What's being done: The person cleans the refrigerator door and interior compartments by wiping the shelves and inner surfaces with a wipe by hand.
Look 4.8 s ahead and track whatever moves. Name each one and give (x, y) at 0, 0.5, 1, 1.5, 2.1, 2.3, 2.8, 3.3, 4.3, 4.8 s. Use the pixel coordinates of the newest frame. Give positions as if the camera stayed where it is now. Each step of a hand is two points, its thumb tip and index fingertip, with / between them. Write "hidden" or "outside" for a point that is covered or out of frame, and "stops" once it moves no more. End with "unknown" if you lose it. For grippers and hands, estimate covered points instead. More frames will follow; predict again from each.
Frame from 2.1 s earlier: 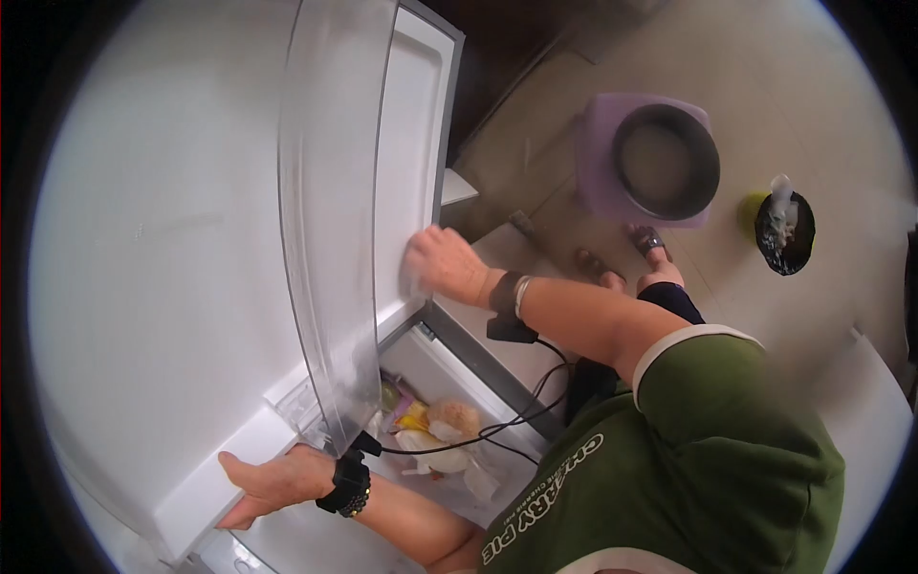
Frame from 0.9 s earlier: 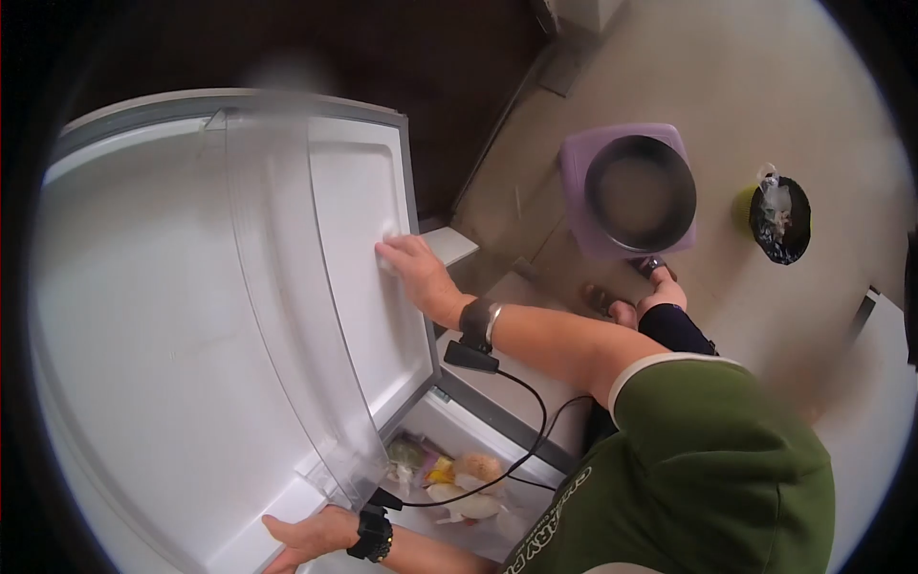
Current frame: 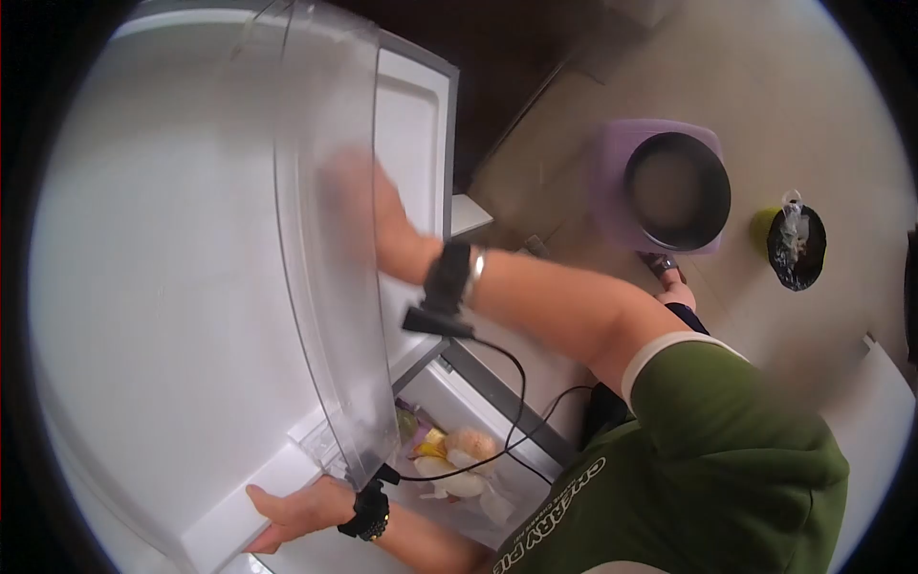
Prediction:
white cleaning wipe: hidden hidden (457, 75) (429, 212) (410, 358) (379, 400) (347, 286) (322, 257) (329, 41) (375, 482)
left hand: (247, 486)/(227, 517) (246, 487)/(222, 519) (239, 493)/(222, 530) (246, 497)/(229, 538) (247, 492)/(224, 544) stops
right hand: (337, 200)/(332, 177) (384, 190)/(377, 177) (450, 99)/(449, 84) (462, 146)/(465, 138) (398, 371)/(401, 354) (375, 408)/(373, 393) (373, 248)/(328, 252) (340, 197)/(313, 209) (347, 74)/(346, 28) (404, 472)/(373, 491)

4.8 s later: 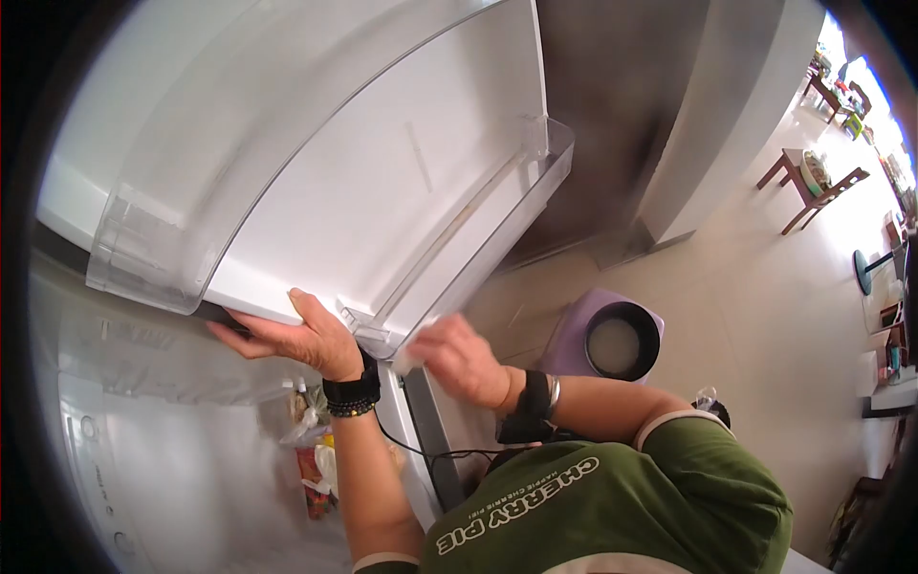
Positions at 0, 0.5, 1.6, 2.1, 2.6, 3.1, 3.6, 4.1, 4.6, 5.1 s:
white cleaning wipe: (409, 356) (502, 248) (408, 353) (462, 371) (488, 359) (468, 357) (478, 336) (497, 259) outside (472, 11)
left hand: (289, 295)/(222, 299) (287, 294)/(220, 300) (288, 293)/(221, 300) (292, 287)/(223, 299) (410, 371)/(396, 343) (402, 367)/(410, 353) (465, 350)/(435, 316) (396, 341)/(362, 306) (130, 224)/(117, 206) (128, 212)/(124, 214)
right hand: (429, 364)/(414, 354) (504, 276)/(506, 258) (403, 345)/(386, 330) (473, 372)/(444, 359) (495, 354)/(467, 344) (516, 315)/(503, 313) (530, 293)/(498, 278) (533, 223)/(492, 225) outside outside/(414, 21)

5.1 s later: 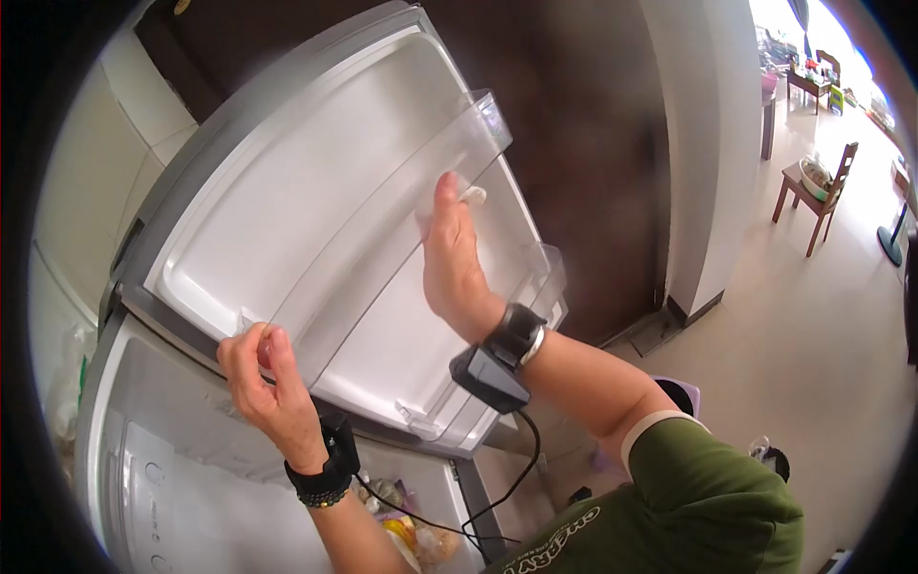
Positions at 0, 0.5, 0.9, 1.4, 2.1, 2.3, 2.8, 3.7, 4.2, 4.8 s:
white cleaning wipe: (456, 202) (327, 364) (315, 412) (341, 405) (450, 364) (444, 350) (509, 115) (486, 168) (493, 168) hidden
left hand: (274, 331)/(270, 331) (258, 346)/(270, 326) (256, 352)/(266, 318) (257, 360)/(261, 317) (432, 385)/(421, 369) (447, 367)/(437, 346) (256, 356)/(248, 316) (253, 351)/(262, 326) stops
right hand: (450, 178)/(425, 212) (297, 364)/(319, 397) (317, 335)/(284, 390) (351, 423)/(330, 411) (465, 358)/(458, 313) (473, 367)/(459, 326) (518, 146)/(521, 116) (476, 176)/(470, 182) (519, 141)/(476, 142) (323, 332)/(300, 383)

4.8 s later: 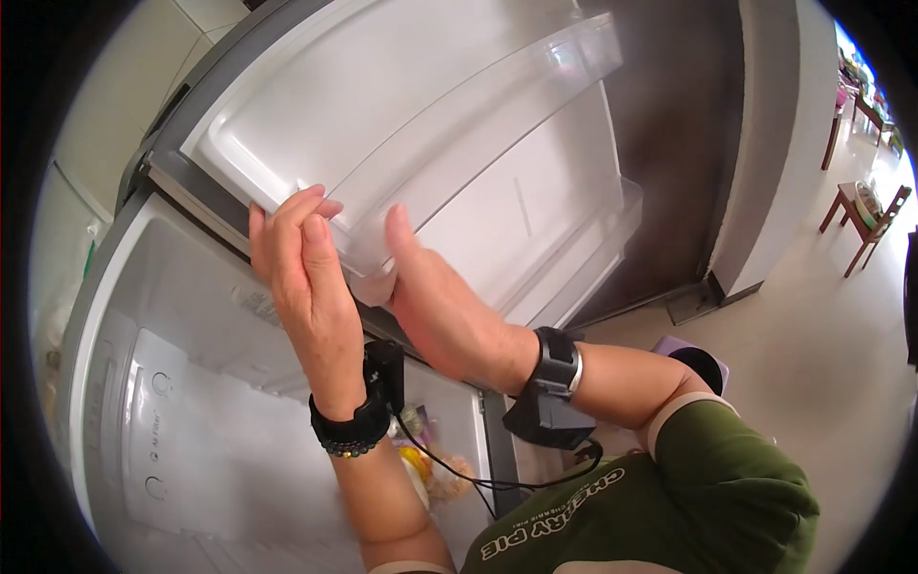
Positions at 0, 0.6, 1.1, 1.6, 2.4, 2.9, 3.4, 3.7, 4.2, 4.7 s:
white cleaning wipe: hidden hidden (429, 294) (500, 230) (522, 248) (580, 139) (498, 202) (511, 236) (539, 231) (534, 245)
right hand: (401, 212)/(354, 275) (357, 319)/(367, 261) (449, 290)/(451, 289) (509, 234)/(501, 225) (529, 239)/(536, 221) (571, 152)/(579, 143) (510, 215)/(502, 211) (525, 232)/(519, 230) (538, 233)/(547, 233) (541, 234)/(544, 234)

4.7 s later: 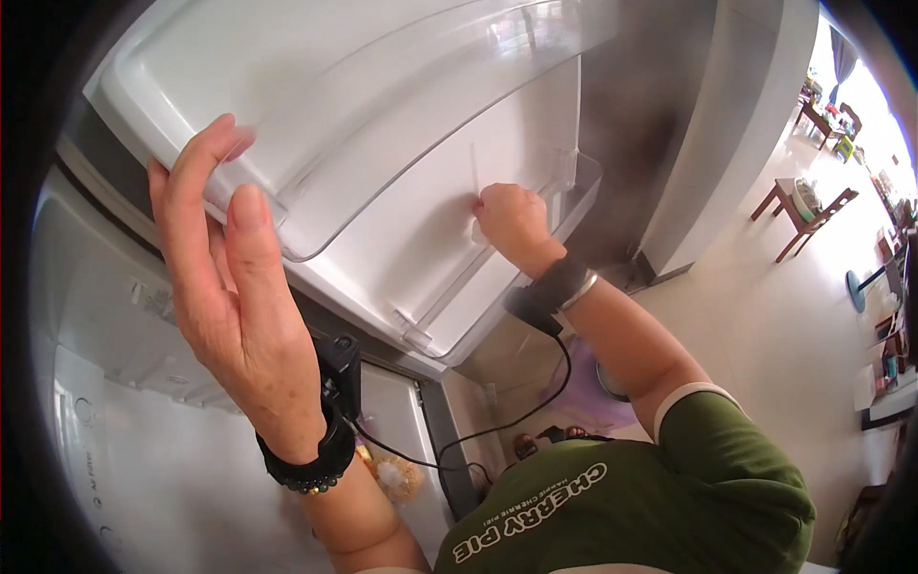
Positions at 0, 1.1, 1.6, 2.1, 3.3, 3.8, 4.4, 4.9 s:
white cleaning wipe: (478, 222) (456, 166) (530, 105) (499, 209) (419, 316) (447, 301) (600, 215) (560, 198)
left hand: (232, 189)/(236, 123) (236, 191)/(239, 123) (239, 195)/(244, 127) (235, 190)/(238, 123) (232, 195)/(234, 135) (228, 196)/(229, 136) (231, 199)/(230, 137) (225, 204)/(222, 139)
right hand: (486, 210)/(489, 211) (437, 161)/(441, 146) (534, 117)/(526, 109) (504, 222)/(502, 223) (438, 318)/(428, 314) (454, 311)/(459, 309) (607, 214)/(602, 206) (568, 200)/(560, 186)

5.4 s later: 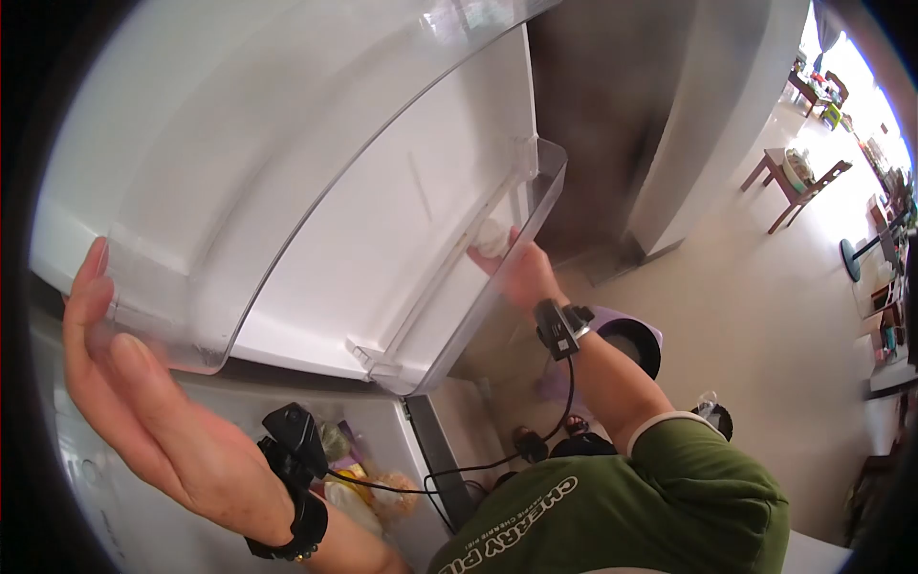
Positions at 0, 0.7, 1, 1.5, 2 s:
white cleaning wipe: (491, 238) (407, 366) stops
left hand: (109, 354)/(97, 262) (104, 342)/(87, 270) (110, 343)/(93, 269) (109, 348)/(87, 270) (104, 351)/(80, 273)
right hand: (489, 247)/(495, 232) (424, 353)/(402, 356) (423, 345)/(398, 356) stops

